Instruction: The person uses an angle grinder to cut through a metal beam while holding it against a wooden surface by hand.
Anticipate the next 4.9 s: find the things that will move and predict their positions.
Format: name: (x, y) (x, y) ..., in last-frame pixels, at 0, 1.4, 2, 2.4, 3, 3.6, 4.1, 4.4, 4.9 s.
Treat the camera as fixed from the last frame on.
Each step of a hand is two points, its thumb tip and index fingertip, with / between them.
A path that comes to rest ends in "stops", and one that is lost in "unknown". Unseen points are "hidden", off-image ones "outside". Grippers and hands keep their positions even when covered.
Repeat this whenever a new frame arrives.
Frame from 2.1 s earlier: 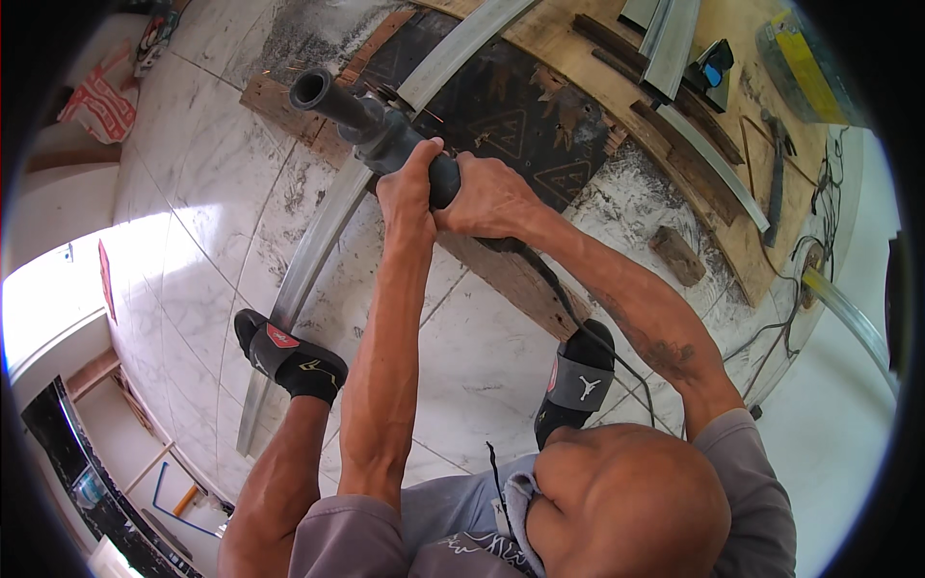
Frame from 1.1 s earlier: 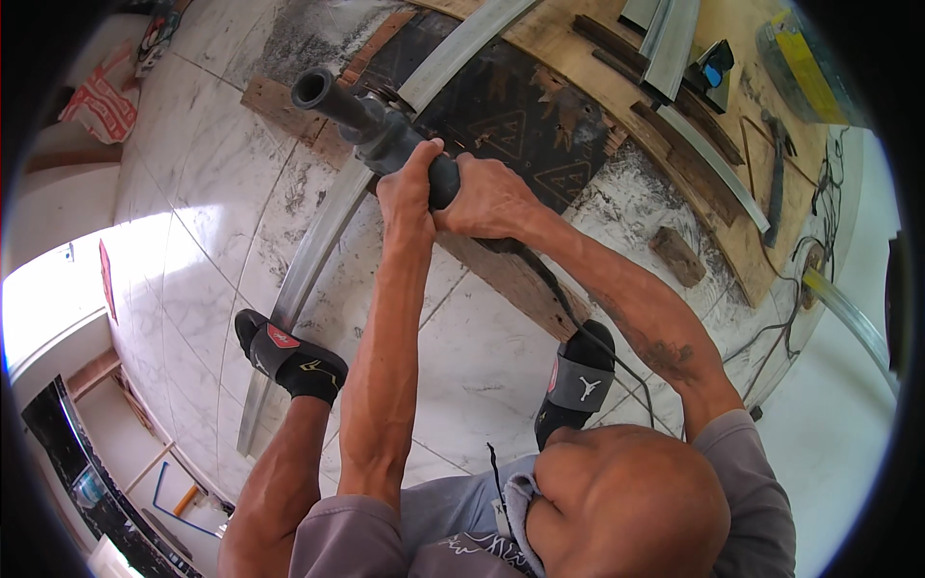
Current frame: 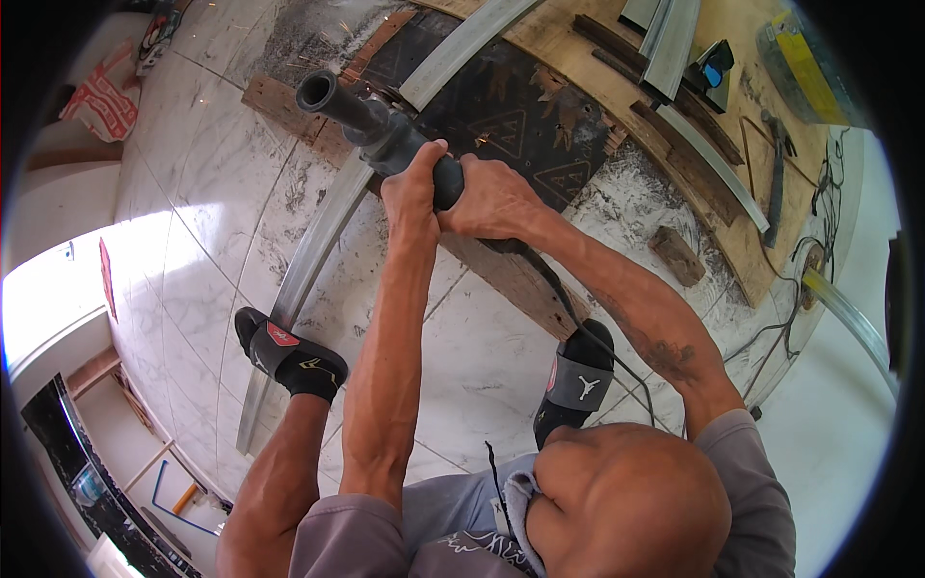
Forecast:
dark gray angle grinder: (390, 142) (395, 145) (395, 146) (395, 146) (373, 136) (362, 144) (361, 142) (350, 129) (348, 118)
long silver metal beam: (344, 192) (344, 192) (344, 192) (344, 192) (344, 192) (342, 191) (331, 188) (336, 185) (322, 173)
left hand: (441, 138)/(440, 145) (446, 140)/(444, 148) (447, 141)/(447, 150) (445, 142)/(445, 151) (415, 149)/(414, 152) (328, 218)/(321, 193) (328, 219)/(325, 204) (334, 222)/(331, 207) (347, 156)/(318, 123)
right hand: (446, 216)/(469, 177) (442, 222)/(473, 182) (445, 220)/(475, 179) (445, 224)/(474, 180) (430, 217)/(459, 175) (436, 224)/(457, 180) (426, 209)/(447, 171) (412, 195)/(434, 158) (413, 189)/(438, 151)

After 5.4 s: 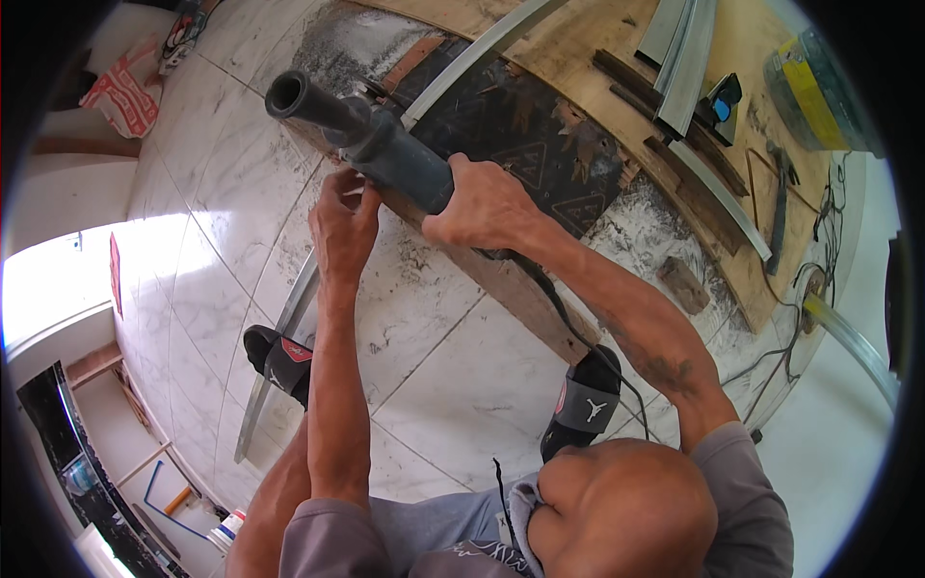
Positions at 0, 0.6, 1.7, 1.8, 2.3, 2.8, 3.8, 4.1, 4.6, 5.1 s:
left hand: (370, 176)/(360, 170) (428, 142)/(422, 151) (429, 139)/(422, 148) (429, 139)/(423, 148) (430, 139)/(422, 147) (429, 139)/(423, 149) (432, 140)/(427, 152) stops

